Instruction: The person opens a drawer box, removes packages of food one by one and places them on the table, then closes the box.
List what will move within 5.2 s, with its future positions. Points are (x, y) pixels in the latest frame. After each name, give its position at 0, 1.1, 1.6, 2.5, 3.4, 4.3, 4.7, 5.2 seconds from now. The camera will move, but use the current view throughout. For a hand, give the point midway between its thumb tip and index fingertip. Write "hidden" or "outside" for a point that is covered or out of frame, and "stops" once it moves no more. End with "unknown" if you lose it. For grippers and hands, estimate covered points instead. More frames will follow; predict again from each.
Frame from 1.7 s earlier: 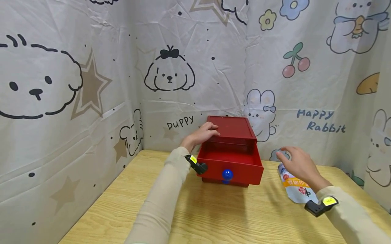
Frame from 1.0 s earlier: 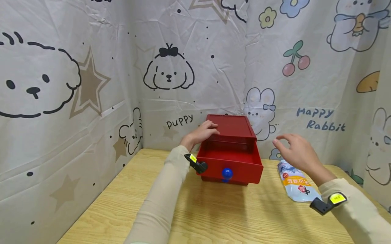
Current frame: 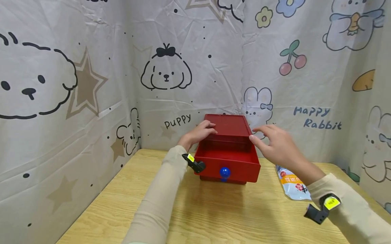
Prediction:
right hand: (249, 134) (219, 157) (214, 180) (220, 171) (220, 169) (220, 168) stops

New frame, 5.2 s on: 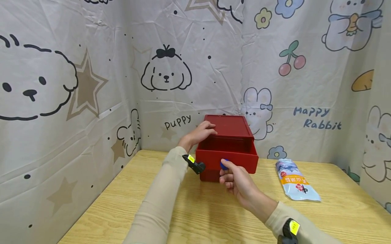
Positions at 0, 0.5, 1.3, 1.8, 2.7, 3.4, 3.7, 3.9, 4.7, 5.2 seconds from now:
red drawer with blue knob: (227, 162) (227, 160) (227, 158) (227, 157) (227, 153) (227, 150) (227, 149) (227, 148) (227, 145) (227, 145)
right hand: (220, 166) (220, 163) (220, 161) (220, 161) (220, 156) (221, 154) (221, 153) (220, 152) (221, 149) (222, 149)

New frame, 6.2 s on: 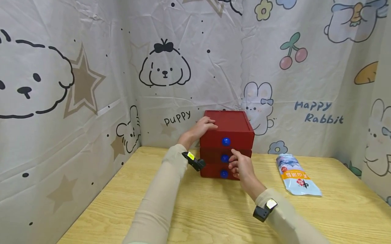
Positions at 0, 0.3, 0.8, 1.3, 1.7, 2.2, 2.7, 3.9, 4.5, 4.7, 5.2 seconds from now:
right hand: (229, 154) (226, 157) (219, 157) (219, 157) (219, 158) (219, 159) stops

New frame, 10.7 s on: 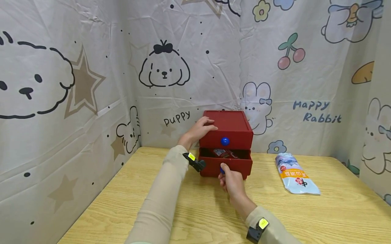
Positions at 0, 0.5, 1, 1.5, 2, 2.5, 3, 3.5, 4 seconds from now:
red drawer with blue knob: (225, 167) (225, 167) (225, 169) (225, 170) (226, 171) (226, 172) (226, 173) stops
right hand: (219, 169) (219, 170) (219, 172) (219, 172) (219, 174) (219, 175) (219, 176) stops

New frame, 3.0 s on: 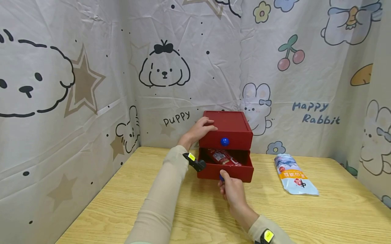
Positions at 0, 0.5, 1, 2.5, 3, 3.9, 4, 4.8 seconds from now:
red drawer with blue knob: (225, 173) (225, 174) (226, 176) (226, 182) (226, 184) (226, 185) stops
right hand: (219, 176) (219, 177) (219, 179) (219, 185) (219, 187) (219, 188) stops

